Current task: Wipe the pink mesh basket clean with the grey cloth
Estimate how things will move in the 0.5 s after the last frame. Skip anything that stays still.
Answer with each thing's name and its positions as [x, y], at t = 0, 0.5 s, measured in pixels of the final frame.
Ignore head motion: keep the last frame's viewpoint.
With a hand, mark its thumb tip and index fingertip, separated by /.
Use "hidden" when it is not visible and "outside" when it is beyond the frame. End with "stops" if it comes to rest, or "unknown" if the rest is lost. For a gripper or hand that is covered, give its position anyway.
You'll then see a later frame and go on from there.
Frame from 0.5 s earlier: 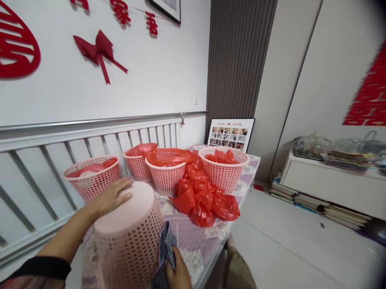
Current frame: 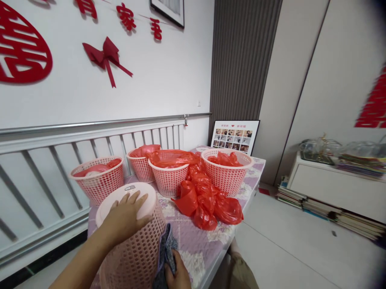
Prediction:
pink mesh basket: [130, 241] [122, 240]
grey cloth: [165, 254] [154, 244]
left hand: [150, 216]/[146, 195] [140, 225]/[145, 199]
right hand: [165, 266]/[167, 252] [159, 257]/[163, 238]

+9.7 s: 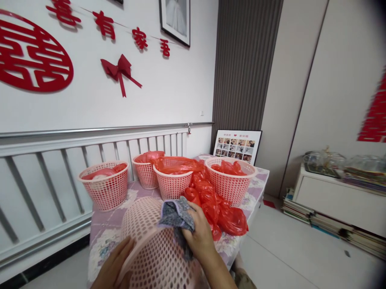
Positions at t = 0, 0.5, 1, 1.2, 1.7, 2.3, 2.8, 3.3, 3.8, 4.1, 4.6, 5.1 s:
grey cloth: [177, 219] [172, 221] [187, 264] [188, 244] [155, 211] [181, 256] [187, 227] [172, 215] [183, 243] [181, 259] [173, 214] [182, 228]
right hand: [185, 224]/[181, 212] [181, 226]/[177, 213] [193, 245]/[195, 238] [193, 228]/[194, 219] [169, 221]/[162, 207] [186, 238]/[188, 230] [190, 219]/[188, 208] [178, 217]/[175, 206] [189, 229]/[190, 223] [188, 239]/[190, 232] [181, 218]/[176, 205] [187, 224]/[186, 213]

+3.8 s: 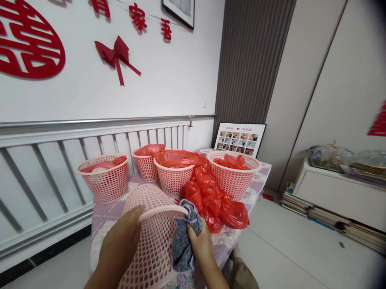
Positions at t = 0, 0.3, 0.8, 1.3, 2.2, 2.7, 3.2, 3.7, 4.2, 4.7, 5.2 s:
grey cloth: [185, 237] [182, 251] [174, 209] [184, 223] [164, 206] [179, 223] [181, 245] [166, 207] [181, 224] [184, 241] [165, 205]
left hand: [135, 222]/[140, 208] [132, 222]/[137, 208] [134, 221]/[138, 208] [136, 222]/[140, 209] [137, 219]/[141, 207] [135, 223]/[138, 210] [129, 224]/[134, 211] [134, 222]/[137, 210] [131, 228]/[134, 214] [127, 226]/[132, 213] [135, 220]/[139, 208]
right hand: [190, 224]/[192, 217] [189, 233]/[191, 225] [183, 212]/[177, 200] [189, 218]/[188, 208] [175, 212]/[169, 200] [185, 218]/[183, 207] [188, 228]/[189, 220] [176, 214]/[170, 201] [187, 220]/[186, 208] [190, 229]/[191, 220] [180, 215]/[172, 202]

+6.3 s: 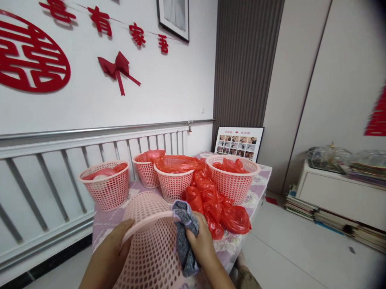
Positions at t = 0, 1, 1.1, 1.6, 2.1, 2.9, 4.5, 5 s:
grey cloth: [186, 234] [182, 263] [182, 262] [170, 219] [187, 253] [169, 215] [146, 257] [145, 264]
right hand: [190, 226]/[186, 215] [189, 247]/[190, 239] [189, 246]/[190, 237] [181, 228]/[175, 213] [191, 242]/[193, 232] [182, 225]/[174, 210] [151, 254]/[143, 238] unknown

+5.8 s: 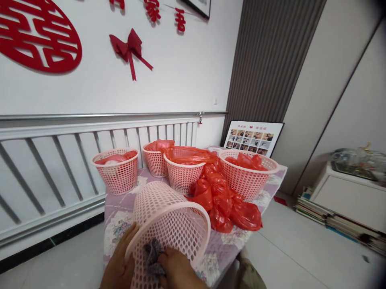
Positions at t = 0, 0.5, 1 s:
pink mesh basket: [167, 229] [164, 232] [159, 231]
grey cloth: [154, 257] [155, 263] [155, 247]
left hand: [130, 247]/[137, 228] [126, 250]/[128, 229] [120, 247]/[115, 227]
right hand: [159, 278]/[157, 267] [162, 268]/[159, 257] [194, 235]/[199, 217]

